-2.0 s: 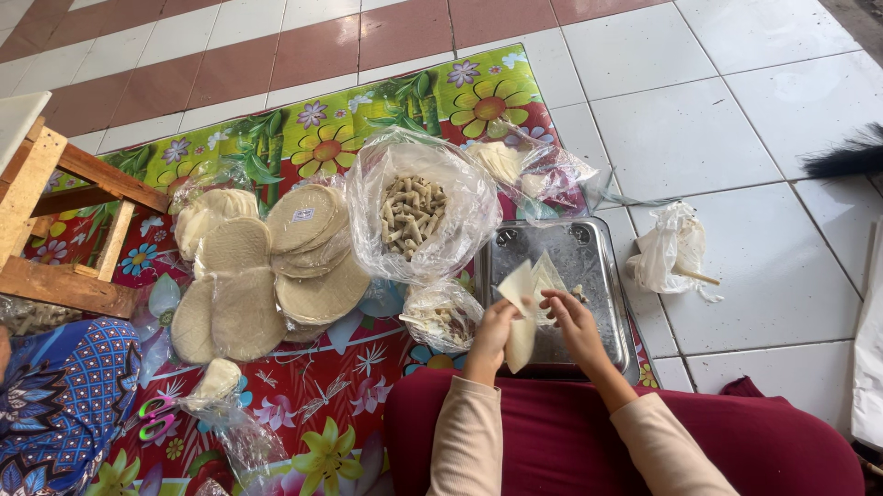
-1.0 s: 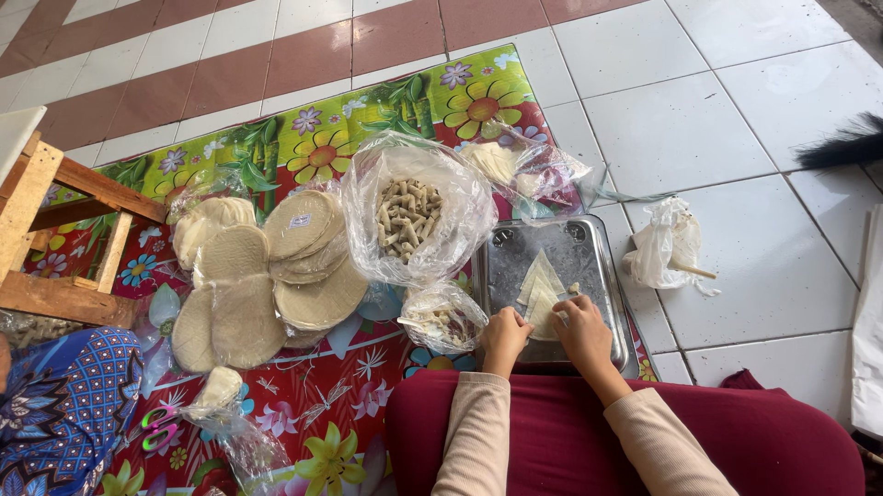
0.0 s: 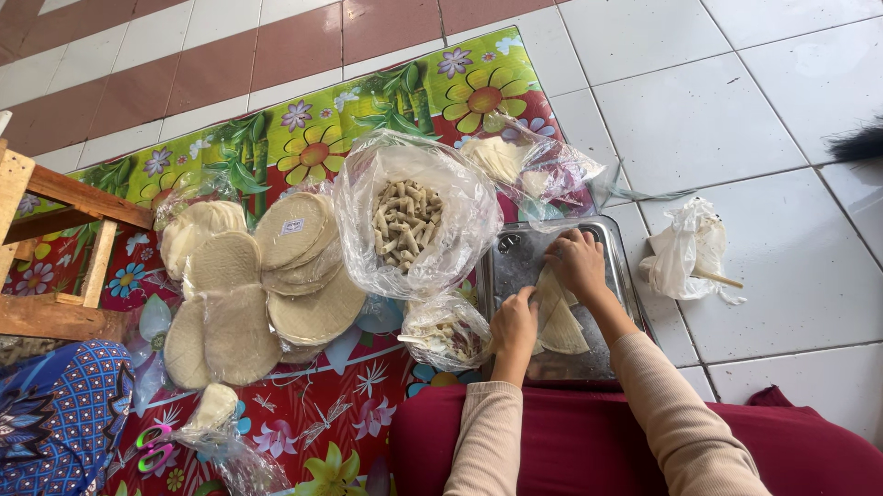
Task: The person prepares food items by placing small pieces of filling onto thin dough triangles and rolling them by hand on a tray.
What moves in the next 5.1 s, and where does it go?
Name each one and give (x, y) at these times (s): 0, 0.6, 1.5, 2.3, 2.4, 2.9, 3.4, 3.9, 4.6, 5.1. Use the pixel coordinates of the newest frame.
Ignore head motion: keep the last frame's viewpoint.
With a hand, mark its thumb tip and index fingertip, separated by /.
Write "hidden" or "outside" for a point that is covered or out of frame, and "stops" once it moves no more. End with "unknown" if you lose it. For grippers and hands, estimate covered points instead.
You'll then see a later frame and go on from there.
thin dough triangle: (552, 287) (549, 285) (545, 272) (544, 275) (543, 276) (545, 268) stops
thin dough triangle: hidden hidden hidden hidden hidden hidden hidden (500, 280) (513, 286) (555, 295)
left hand: (536, 304)/(531, 288) (536, 303)/(533, 289) (537, 303)/(534, 289) (539, 298)/(526, 293) (541, 302)/(524, 298) (551, 308)/(544, 307) (535, 286)/(530, 286) (487, 271)/(487, 278) (507, 276)/(500, 276) (544, 293)/(540, 291)
right hand: (549, 259)/(551, 253) (557, 260)/(557, 256) (548, 245)/(546, 242) (557, 261)/(555, 259) (552, 257)/(548, 254) (558, 302)/(558, 284) (564, 303)/(572, 294) (573, 296)/(575, 291) (567, 297)/(573, 291) (573, 284)/(576, 278)

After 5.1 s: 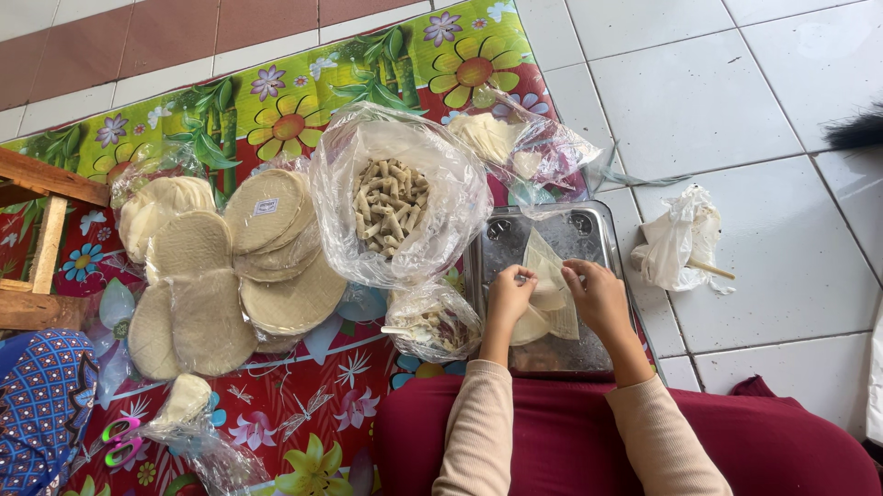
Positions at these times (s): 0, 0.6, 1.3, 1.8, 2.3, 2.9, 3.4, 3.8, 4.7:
thin dough triangle: (563, 321) (563, 321) (554, 321) (587, 306) (552, 312) (547, 304) stops
thin dough triangle: hidden hidden hidden hidden hidden (528, 326) (545, 312) (550, 319) (555, 327)
thin dough triangle: hidden hidden hidden hidden hidden hidden (533, 304) (500, 291) (522, 339)
left hand: (536, 280)/(531, 277) (536, 279)/(529, 282) (539, 284)/(526, 283) (537, 286)/(528, 282) (523, 287)/(516, 291) (535, 276)/(536, 289) (534, 301)/(530, 291) (497, 286)/(496, 277) (522, 334)/(511, 334)
right hand: (565, 271)/(568, 265) (563, 332)/(567, 328) (574, 335)/(571, 329) (607, 319)/(610, 321) (576, 315)/(575, 310) (560, 328)/(567, 297) (562, 313)/(563, 312) (572, 319)/(577, 316) (581, 320)/(583, 315)

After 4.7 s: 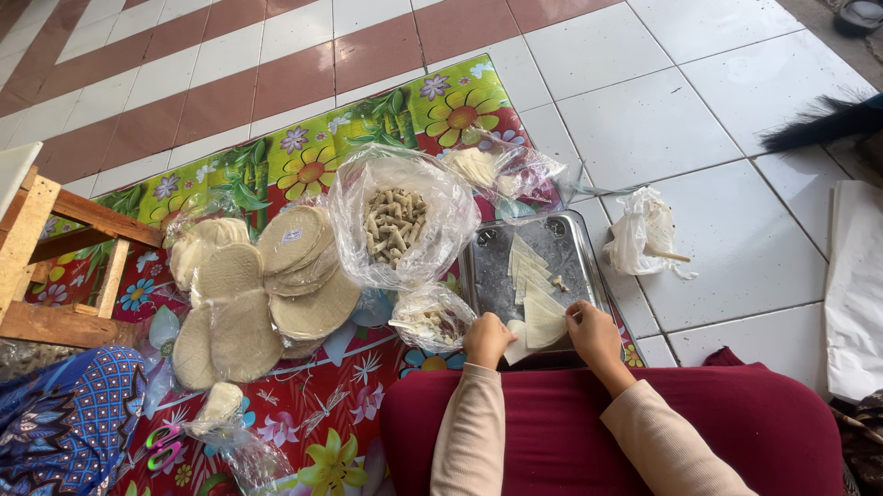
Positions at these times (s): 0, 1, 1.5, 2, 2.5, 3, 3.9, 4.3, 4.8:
small clear bag of filling: (432, 317) (432, 317) (412, 326) (410, 331) (412, 331) (421, 332) (420, 324) stops
thin dough triangle: (516, 340) (489, 233) (476, 238) stops
left hand: (516, 336)/(506, 337) (486, 236)/(470, 232) (383, 300)/(378, 296) (383, 318)/(379, 319) (380, 315)/(377, 315) (395, 311)/(392, 309) (527, 351)/(507, 302) stops
right hand: (568, 317)/(569, 313) (578, 326)/(584, 319) (457, 334)/(434, 325) (440, 327)/(422, 319) (439, 334)/(436, 331) (513, 309)/(496, 307) (557, 334)/(516, 312) (566, 316)/(520, 307) (554, 296)/(508, 286)

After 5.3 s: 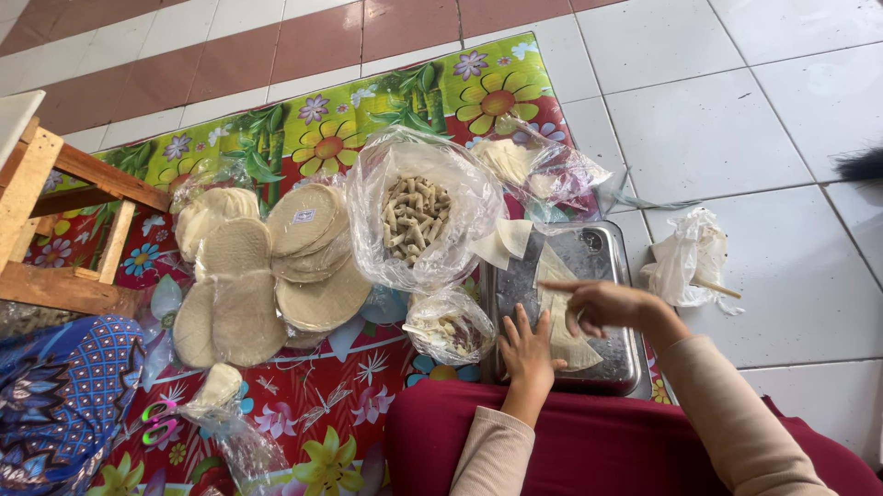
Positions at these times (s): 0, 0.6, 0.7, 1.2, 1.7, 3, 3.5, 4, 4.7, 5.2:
left hand: (565, 367)/(544, 307) (567, 367)/(545, 309) (566, 366)/(548, 310) (568, 365)/(549, 326) (575, 356)/(544, 325) (553, 326)/(543, 296) (556, 325)/(543, 297) (486, 293)/(480, 282) (416, 298)/(405, 283) (425, 296)/(415, 281)
right hand: (579, 303)/(550, 276) (597, 302)/(568, 278) (605, 308)/(576, 275) (615, 302)/(566, 284) (597, 286)/(551, 270) (588, 286)/(556, 254) (593, 279)/(546, 260) (526, 315)/(502, 306) (492, 340)/(470, 338) (499, 349)/(478, 339)

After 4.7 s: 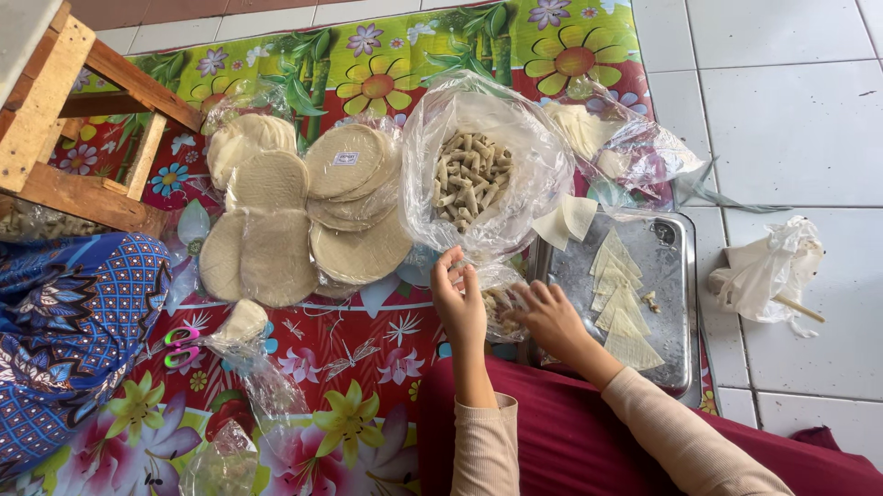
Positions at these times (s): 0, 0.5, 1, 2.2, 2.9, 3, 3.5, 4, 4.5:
small clear bag of filling: (497, 303) (503, 299) (515, 308) (518, 308) (521, 308) (522, 308) (524, 309) (524, 311) (504, 305)
left hand: (468, 267)/(457, 249) (477, 265)/(467, 248) (497, 265)/(489, 250) (512, 267)/(507, 252) (517, 268)/(513, 255) (518, 268)/(514, 257) (520, 268)/(517, 257) (522, 269)/(517, 257) (592, 312)/(602, 297)
right hand: (532, 320)/(509, 314) (537, 329)/(516, 315) (651, 267)/(620, 234) (646, 272)/(611, 235) (651, 274)/(612, 247) (641, 284)/(603, 254) (669, 260)/(637, 230) (630, 307)/(615, 276) (653, 295)/(617, 264)

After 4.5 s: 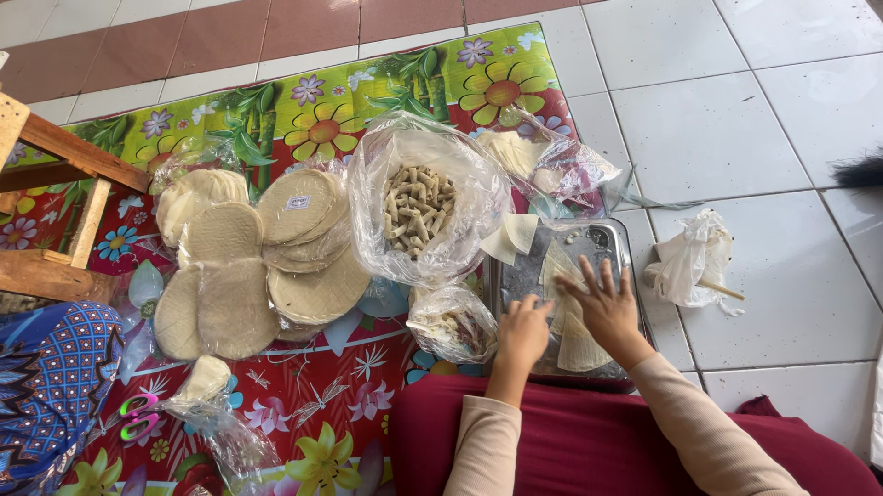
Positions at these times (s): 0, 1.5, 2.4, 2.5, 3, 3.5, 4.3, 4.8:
wooden spoon: (719, 288) (719, 288) (719, 288) (719, 288) (719, 288) (686, 276) (695, 272) (707, 283)
left hand: (543, 321)/(551, 305) (554, 337)/(556, 320) (570, 338)/(558, 323) (570, 338)/(561, 326) (568, 336)/(562, 327) (561, 318)/(556, 305) (655, 278)/(631, 256) (568, 334)/(553, 326)
right hand: (595, 298)/(560, 273) (604, 344)/(576, 307) (623, 303)/(594, 267) (621, 301)/(593, 265) (631, 303)/(624, 286) (685, 282)/(690, 271) (722, 275)/(711, 273) (736, 294)/(721, 289)

